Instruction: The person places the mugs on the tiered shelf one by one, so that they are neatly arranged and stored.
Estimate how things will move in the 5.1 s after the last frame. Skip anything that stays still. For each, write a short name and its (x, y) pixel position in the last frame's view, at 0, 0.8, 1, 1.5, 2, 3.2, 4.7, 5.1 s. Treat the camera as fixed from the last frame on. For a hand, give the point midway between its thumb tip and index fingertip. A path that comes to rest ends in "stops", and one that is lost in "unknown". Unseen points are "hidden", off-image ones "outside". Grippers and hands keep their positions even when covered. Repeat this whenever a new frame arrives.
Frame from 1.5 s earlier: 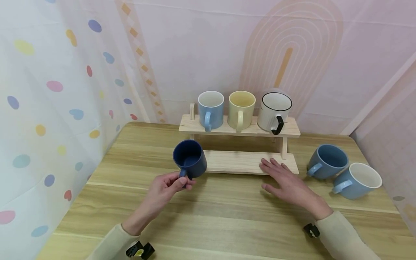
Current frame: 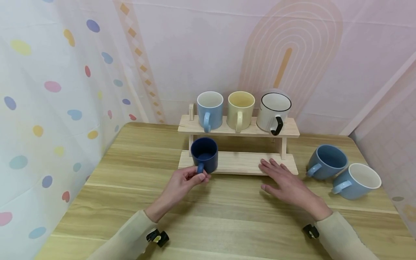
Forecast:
left hand: (197, 176) (200, 171) (201, 170) (202, 168) (202, 166) (178, 168) (175, 166) (175, 165)

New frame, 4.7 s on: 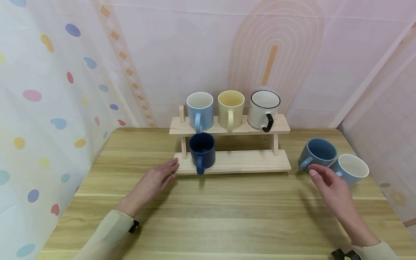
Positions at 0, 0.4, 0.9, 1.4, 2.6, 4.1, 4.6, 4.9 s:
wide teal-blue mug: (318, 155) (318, 155) (318, 155) (319, 155) (313, 150) (259, 155) (244, 154) (239, 153)
right hand: (300, 167) (299, 165) (295, 162) (289, 159) (297, 167) (250, 174) (235, 171) (230, 170)

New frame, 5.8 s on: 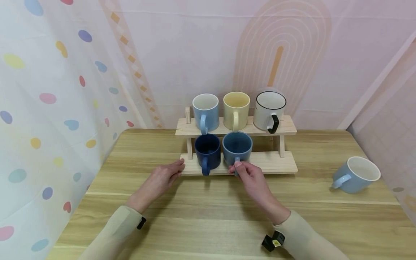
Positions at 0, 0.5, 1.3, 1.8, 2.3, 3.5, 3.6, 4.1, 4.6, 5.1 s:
right hand: (223, 166) (223, 168) (275, 163) (319, 165) (341, 173) (337, 180) (335, 180) (322, 178) (318, 180) (326, 178)

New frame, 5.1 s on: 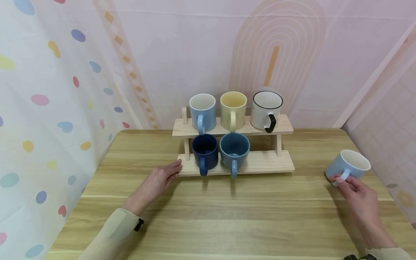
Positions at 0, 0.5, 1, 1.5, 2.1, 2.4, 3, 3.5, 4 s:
light blue mug with white interior: (348, 167) (338, 161) (323, 159) (306, 158) (287, 158) (280, 158) (270, 157) (266, 155) (263, 153)
right hand: (323, 176) (316, 177) (305, 180) (290, 180) (274, 180) (269, 180) (260, 178) (255, 175) (253, 172)

